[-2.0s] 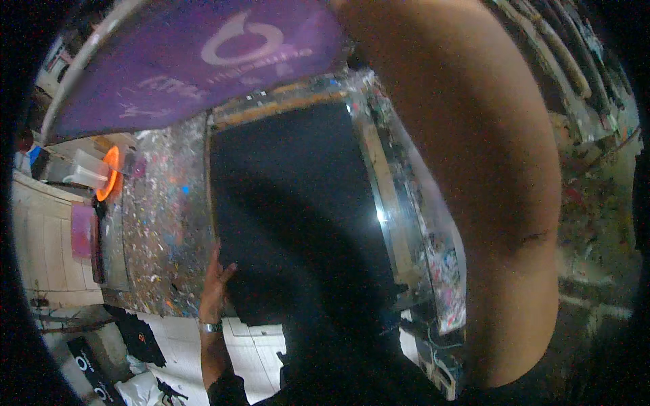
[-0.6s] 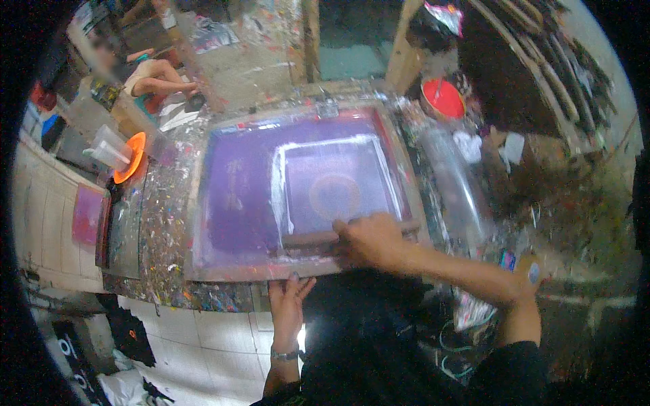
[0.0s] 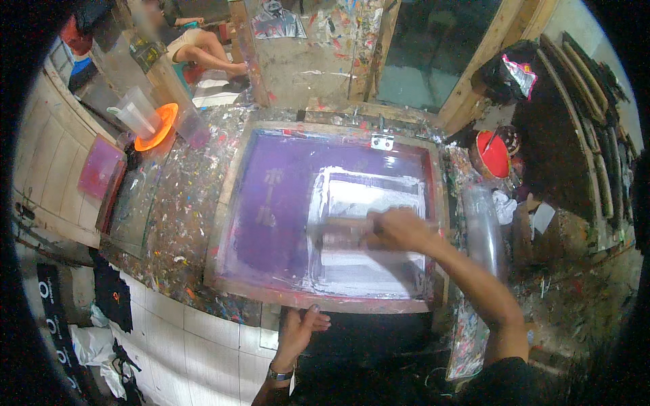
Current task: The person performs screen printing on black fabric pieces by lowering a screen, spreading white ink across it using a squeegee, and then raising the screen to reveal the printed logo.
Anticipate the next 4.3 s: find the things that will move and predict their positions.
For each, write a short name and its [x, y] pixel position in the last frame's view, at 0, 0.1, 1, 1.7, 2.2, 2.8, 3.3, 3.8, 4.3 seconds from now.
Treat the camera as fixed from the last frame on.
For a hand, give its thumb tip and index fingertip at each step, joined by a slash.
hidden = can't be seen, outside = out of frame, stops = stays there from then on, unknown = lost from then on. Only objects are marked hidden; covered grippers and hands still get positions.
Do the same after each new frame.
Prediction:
wooden frame with purple printing screen: [327, 213] [326, 213] [335, 215] [335, 215] [335, 214] [343, 208] [347, 86] [346, 79] [338, 76]
wooden squeegee: [374, 227] [375, 185] [371, 282] [372, 273] [370, 263] [376, 273] [399, 173] [413, 0] [430, 12]
black fabric piece: [371, 333] [371, 333] [371, 333] [371, 333] [371, 333] [371, 333] [362, 245] [360, 248] [365, 249]
left hand: [315, 307]/[317, 306] [314, 306]/[316, 306] [311, 308]/[316, 311] [308, 310]/[312, 308] [307, 314]/[312, 317] [305, 314]/[305, 297] [309, 167]/[309, 154] [308, 160]/[311, 151] [322, 155]/[327, 143]
right hand: [370, 226]/[378, 212] [365, 192]/[373, 177] [372, 272]/[376, 262] [371, 268]/[373, 256] [366, 258]/[375, 242] [375, 288]/[408, 270] [441, 6]/[469, 47] [427, 2]/[457, 23] [419, 4]/[452, 25]

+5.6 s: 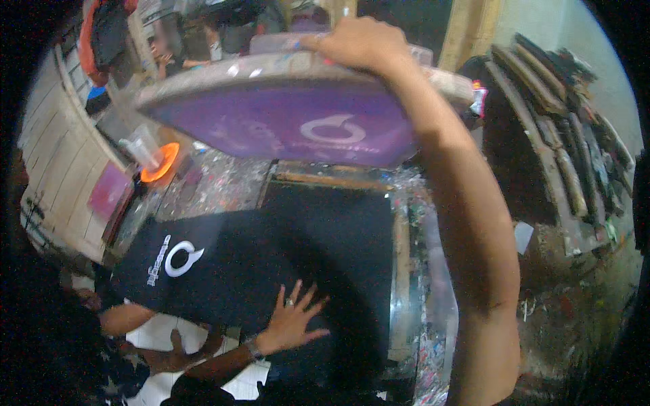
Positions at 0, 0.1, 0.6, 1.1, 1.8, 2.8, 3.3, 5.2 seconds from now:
wooden frame with purple printing screen: [300, 114] [306, 120] [264, 186] [295, 240] [297, 246] stops
wooden squeegee: [335, 46] [337, 54] [312, 152] [311, 323] stops
white plastic ink bag: [468, 230] [468, 230] [468, 230] [466, 233] [489, 197] [325, 212] [300, 219] [398, 275]
left hand: [325, 328]/[321, 294] [332, 333]/[330, 300] [271, 292]/[261, 254] [262, 319]/[278, 324] [275, 339]/[277, 331] [209, 328]/[216, 313] [309, 261]/[286, 231] [398, 293]/[402, 280]
right hand: [301, 46]/[339, 43] [302, 54]/[345, 57] [269, 174]/[312, 153] [470, 228]/[475, 236] [501, 205]/[507, 194] [307, 204]/[319, 206] [328, 190]/[315, 197] [377, 246]/[385, 238]

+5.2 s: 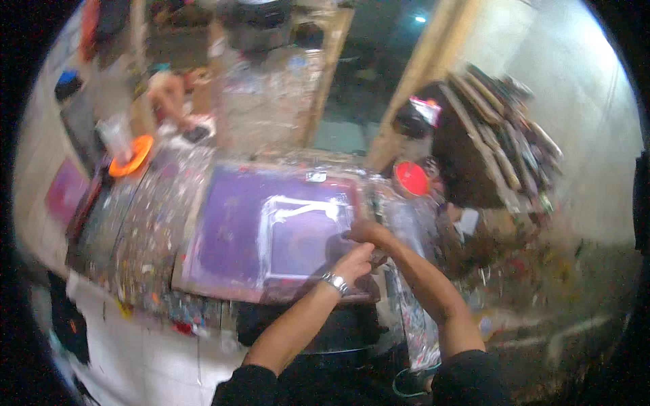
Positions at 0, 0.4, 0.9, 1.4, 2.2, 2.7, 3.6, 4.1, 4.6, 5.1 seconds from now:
wooden frame with purple printing screen: [279, 231] [279, 231] [269, 226] [270, 230] [272, 230] [272, 230] [274, 227] [281, 141] [288, 117] [288, 120]
wooden squeegee: [300, 289] [300, 289] [304, 270] [308, 195] [308, 242] [307, 206] [307, 271] [334, 106] hidden hidden
white plastic ink bag: [374, 251] [434, 199] [426, 214] stops
black fabric piece: [325, 327] [325, 327] [325, 327] [325, 327] [325, 327] [325, 327] [325, 327] [325, 327] [299, 263] [303, 255]
left hand: [380, 261]/[382, 251] [270, 249]/[261, 229] [240, 299]/[220, 268] [240, 303]/[218, 269] [281, 245]/[275, 234] [278, 213]/[273, 205] [240, 299]/[223, 282] [245, 188]/[243, 170] [255, 195]/[256, 185] [250, 183]/[248, 172]
right hand: [353, 228]/[358, 222] [436, 187]/[451, 188] [302, 284]/[306, 267] [304, 205]/[308, 195] [340, 248]/[342, 240] [337, 214]/[336, 208] [308, 286]/[321, 272] [337, 111]/[365, 114] [339, 54]/[368, 74] [338, 62]/[372, 75]

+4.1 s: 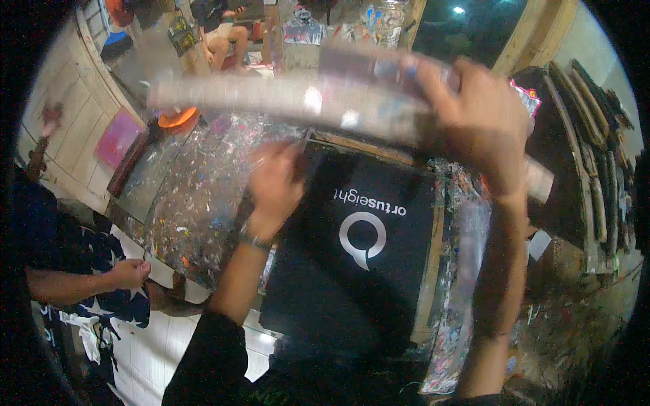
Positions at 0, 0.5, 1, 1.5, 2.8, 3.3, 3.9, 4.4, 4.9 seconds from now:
wooden frame with purple printing screen: [340, 112] [352, 82] [353, 86] [363, 82] [335, 211] [332, 217] [331, 221] [336, 212] [368, 99]
wooden squeegee: [411, 73] hidden hidden hidden [362, 278] [362, 244] [366, 234] [368, 285] [440, 50]
black fabric piece: [353, 249] [352, 248] [355, 245] [220, 211] hidden hidden hidden hidden hidden
left hand: [293, 165]/[289, 145] [315, 165]/[318, 154] [308, 153]/[308, 140] [283, 231]/[282, 196] [308, 295]/[306, 283] [309, 301]/[309, 301] [306, 302]/[308, 301] [298, 292]/[304, 292] [325, 164]/[322, 149]
right hand: [417, 81]/[456, 91] outside/[462, 35] [418, 12]/[467, 39] outside/[443, 8] [361, 277]/[361, 264] [367, 250]/[368, 237] [370, 241]/[375, 231] [350, 290]/[375, 277] [424, 46]/[465, 73]

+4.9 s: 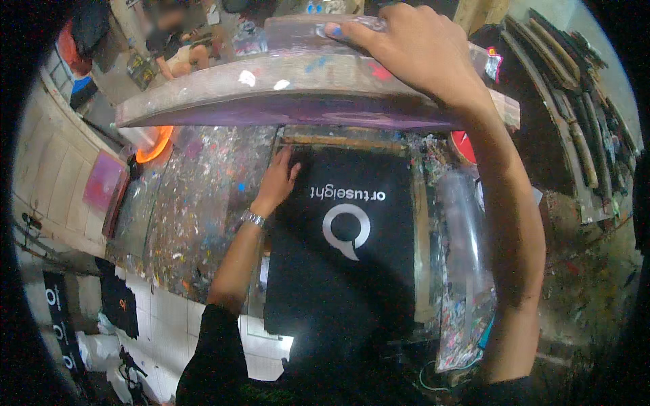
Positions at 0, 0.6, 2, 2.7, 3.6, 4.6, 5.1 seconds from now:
wooden frame with purple printing screen: [315, 96] [319, 81] [298, 74] [311, 63] [310, 65] [312, 202] [314, 207]
wooden squeegee: [361, 32] hidden outside outside outside [348, 252] [351, 236]
black fabric piece: [342, 239] [347, 234] [317, 259] [184, 260] [178, 248] stops
left hand: [295, 166]/[289, 152] [292, 169]/[296, 157] [306, 165]/[311, 154] [119, 274]/[115, 272] unknown
right hand: [346, 33]/[401, 48] outside/[392, 7] outside/[404, 4] outside outside [345, 252]/[346, 241] [342, 236]/[346, 222]

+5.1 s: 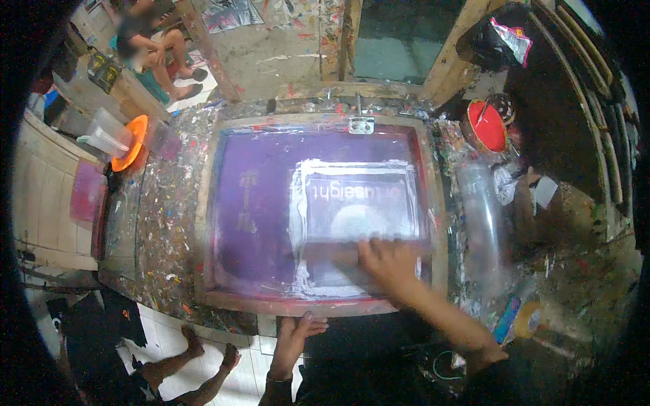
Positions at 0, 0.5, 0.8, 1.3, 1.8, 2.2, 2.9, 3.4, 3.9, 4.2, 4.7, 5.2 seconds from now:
wooden frame with purple printing screen: [320, 211] [320, 214] [322, 210] [328, 217] [356, 250] [415, 104] [330, 65] [369, 48] [404, 33] [393, 34] [409, 44] [408, 72]
wooden squeegee: [368, 250] [366, 222] [359, 220] [369, 296] [413, 237] outside outside outside outside outside outside outside
black fabric piece: [366, 333] [366, 333] [366, 333] [366, 333] [366, 333] [355, 244] [253, 287] [160, 289] stops
left hand: [306, 313]/[306, 306] [305, 315]/[311, 311] [302, 310]/[306, 306] [299, 313]/[304, 310] [294, 304]/[278, 276] [285, 160]/[285, 151] [140, 285]/[134, 287] [155, 305]/[141, 310] [329, 299]/[316, 262] [378, 251]/[354, 219] [407, 284]/[406, 247] [454, 325]/[463, 299]
right hand: [357, 249]/[361, 234] [356, 223]/[360, 208] [351, 223]/[353, 208] [355, 294]/[358, 278] [375, 253]/[436, 223] outside/[458, 29] outside outside outside unknown

